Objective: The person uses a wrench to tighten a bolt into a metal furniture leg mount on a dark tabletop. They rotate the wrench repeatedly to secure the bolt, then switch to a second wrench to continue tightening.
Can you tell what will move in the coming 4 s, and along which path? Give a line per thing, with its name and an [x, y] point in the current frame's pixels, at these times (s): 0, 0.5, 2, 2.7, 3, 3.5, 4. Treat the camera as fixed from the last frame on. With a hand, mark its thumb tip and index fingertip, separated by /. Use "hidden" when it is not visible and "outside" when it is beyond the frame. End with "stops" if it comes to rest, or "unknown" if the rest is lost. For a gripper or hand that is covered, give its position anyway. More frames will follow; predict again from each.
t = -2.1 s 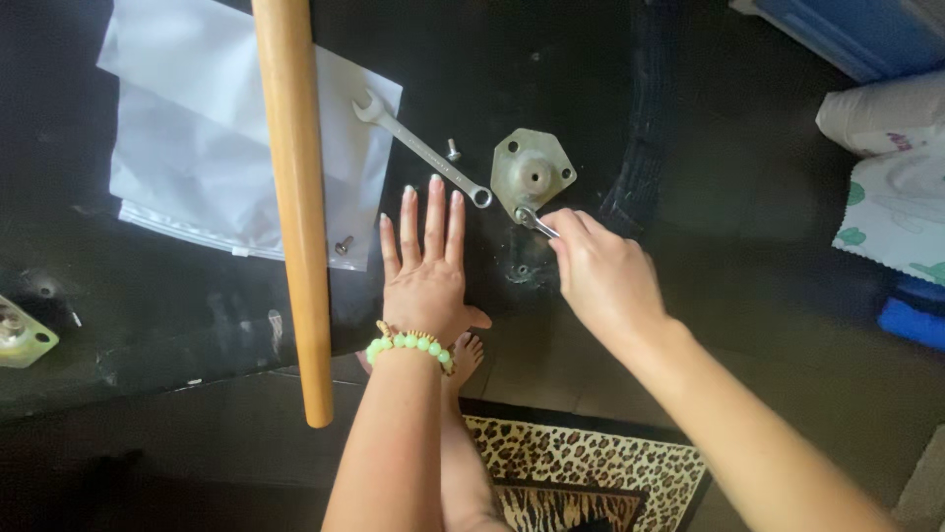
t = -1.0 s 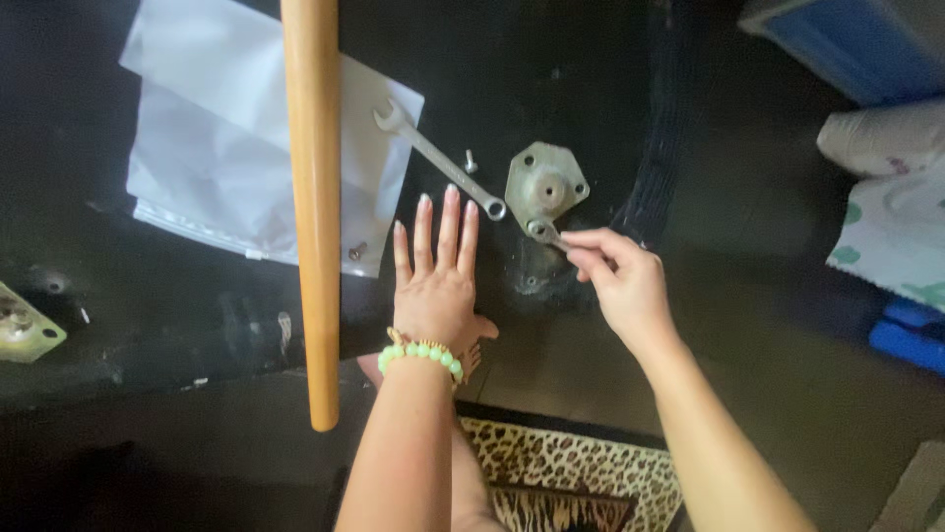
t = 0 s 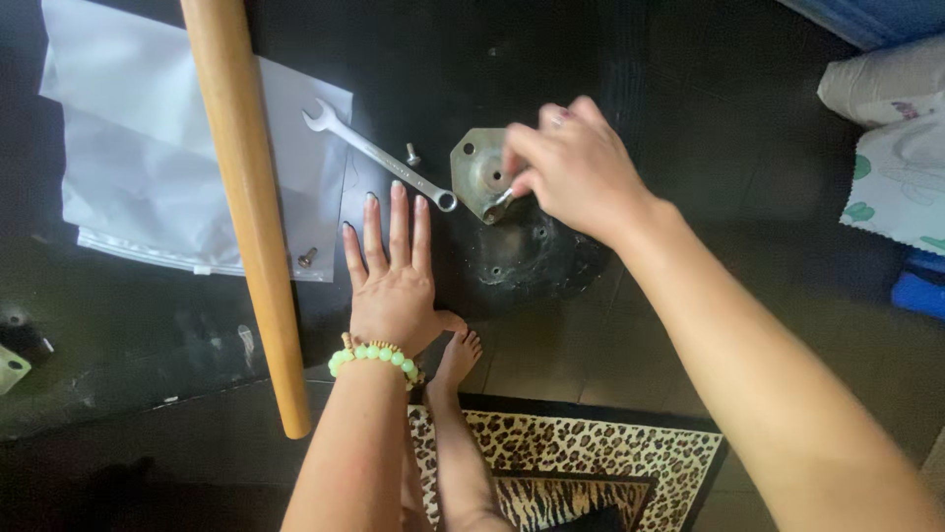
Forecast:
small steel open-end wrench: [505, 198] hidden [515, 235] [540, 173] [554, 137] [516, 248] [514, 238]
brass-colored metal leg mount plate: [489, 171] [524, 164] stops
right hand: [508, 182]/[518, 166] [453, 195]/[462, 194] [534, 252]/[522, 232] [482, 166]/[485, 172] [582, 162]/[568, 141] [527, 274]/[528, 248] [531, 261]/[525, 234]

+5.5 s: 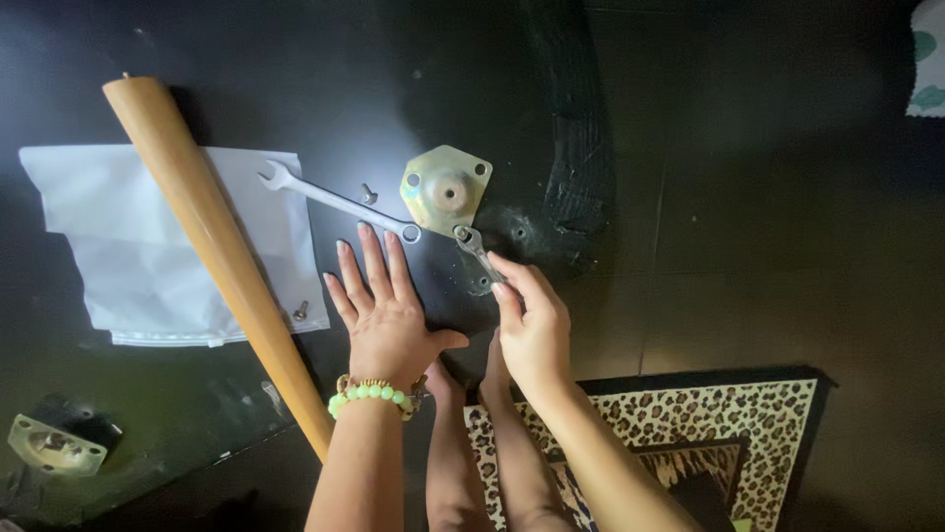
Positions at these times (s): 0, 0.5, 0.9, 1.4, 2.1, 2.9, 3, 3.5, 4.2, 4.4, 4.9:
small steel open-end wrench: [481, 257] [473, 256] [493, 235] [477, 255] [483, 241] [462, 139] [495, 176] [478, 259] [482, 249] [480, 234] [480, 249]
right hand: [501, 287]/[495, 258] [476, 281]/[473, 250] [514, 272]/[503, 224] [492, 286]/[486, 254] [510, 249]/[487, 233] [490, 135]/[464, 133] [525, 196]/[501, 154] [495, 288]/[488, 256] [502, 265]/[486, 241] [506, 240]/[483, 226] [442, 178]/[449, 183]

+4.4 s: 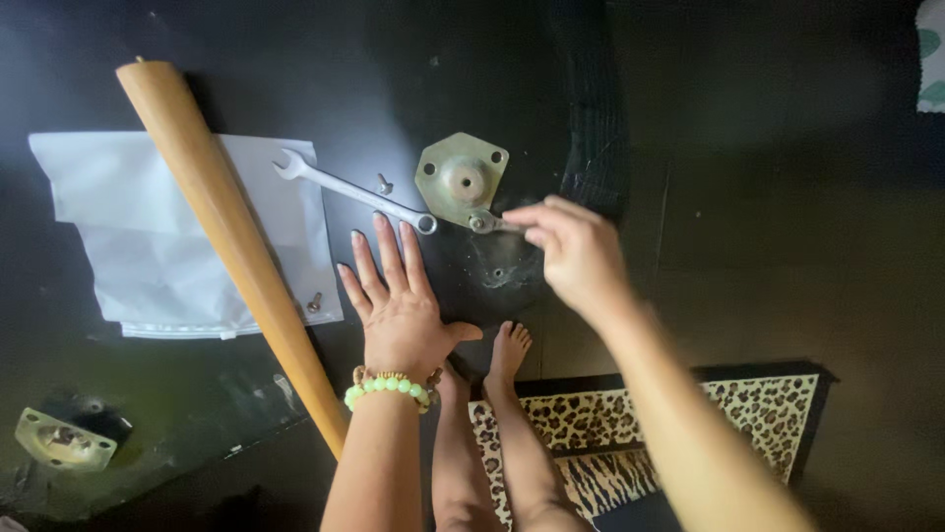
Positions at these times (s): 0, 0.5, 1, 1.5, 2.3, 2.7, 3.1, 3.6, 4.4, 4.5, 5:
small steel open-end wrench: [503, 225] [503, 239] [503, 254] [494, 246] [507, 216] [470, 140] [513, 249] [494, 248] [502, 201] [520, 213] [497, 240]
right hand: [529, 231]/[507, 216] [468, 166]/[474, 172] [518, 276]/[516, 248] [508, 271]/[507, 245] [536, 208]/[509, 207] [503, 138]/[488, 140] [521, 273]/[522, 249] [504, 271]/[504, 251] [511, 229]/[490, 206] [542, 234]/[529, 203] [507, 263]/[503, 233]

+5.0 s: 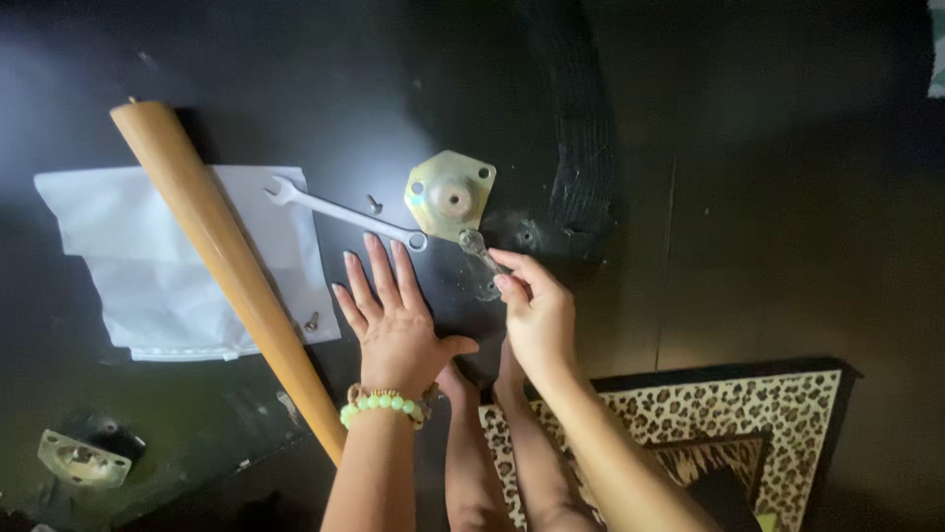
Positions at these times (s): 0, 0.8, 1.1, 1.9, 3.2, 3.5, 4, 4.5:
small steel open-end wrench: [486, 257] [493, 224] [489, 218] [488, 215] [495, 267] [480, 265] [475, 253] [479, 219]
right hand: [497, 280]/[492, 250] [511, 215]/[502, 206] [506, 207]/[495, 202] [512, 183]/[507, 196] [510, 290]/[511, 280] [491, 284]/[497, 274] [492, 267]/[493, 262] [501, 205]/[502, 209]

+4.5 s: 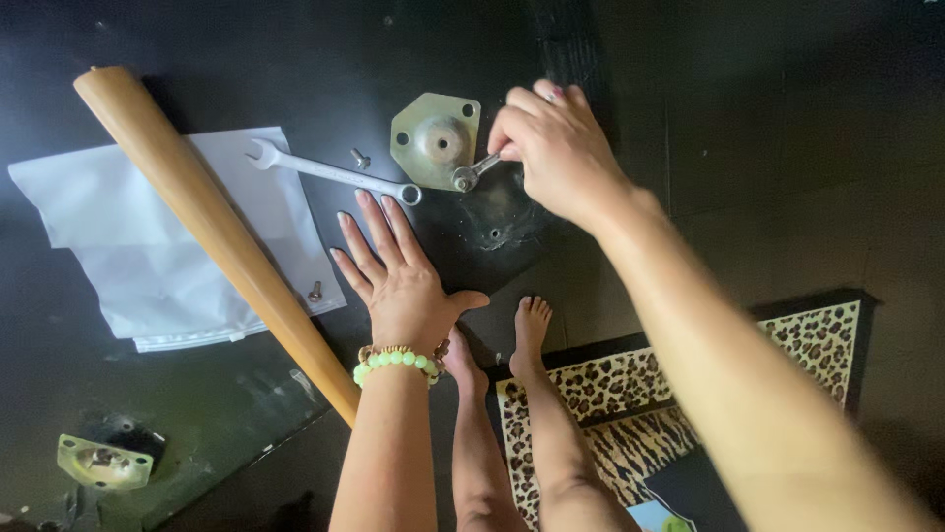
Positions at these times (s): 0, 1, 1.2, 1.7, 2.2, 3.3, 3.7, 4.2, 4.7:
small steel open-end wrench: [484, 164] hidden hidden [505, 204] [494, 182] [512, 167] [507, 215] [492, 183] [492, 194]
right hand: [506, 147]/[508, 151] [357, 113]/[350, 117] [332, 96]/[336, 90] [524, 219]/[523, 214] [517, 170]/[519, 175] [538, 163]/[531, 169] [530, 234]/[522, 212] [517, 176]/[506, 175] [468, 149]/[464, 153]

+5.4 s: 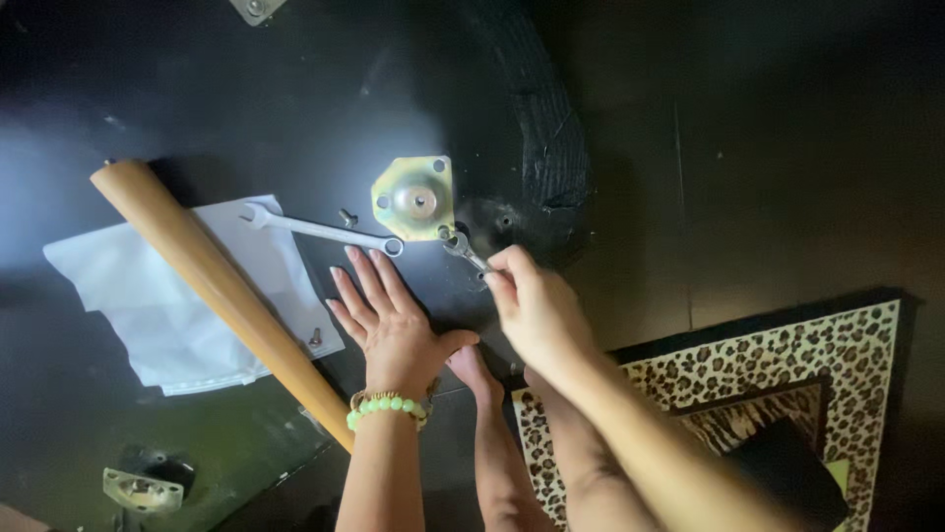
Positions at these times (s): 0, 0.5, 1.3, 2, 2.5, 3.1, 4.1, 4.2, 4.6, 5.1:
small steel open-end wrench: [474, 259] [426, 230] [471, 251] [478, 239] [458, 266] [468, 243] [445, 232] [445, 235] [446, 233] [430, 239]
small hex bolt: [444, 232] [445, 233] [447, 235] [439, 235] [439, 235] [443, 226] [420, 237] stops
left hand: [479, 341]/[367, 259] [481, 340]/[365, 261] [474, 340]/[370, 252] [473, 339]/[365, 249] [472, 341]/[365, 252] [472, 340]/[364, 252] [469, 332]/[365, 243] stops
right hand: [487, 274]/[496, 264] [443, 240]/[457, 237] [491, 268]/[491, 260] [484, 253]/[483, 240] [475, 273]/[475, 264] [485, 255]/[485, 247] [461, 237]/[458, 228] [463, 237]/[459, 230] [458, 236]/[455, 229] [448, 245]/[441, 236]

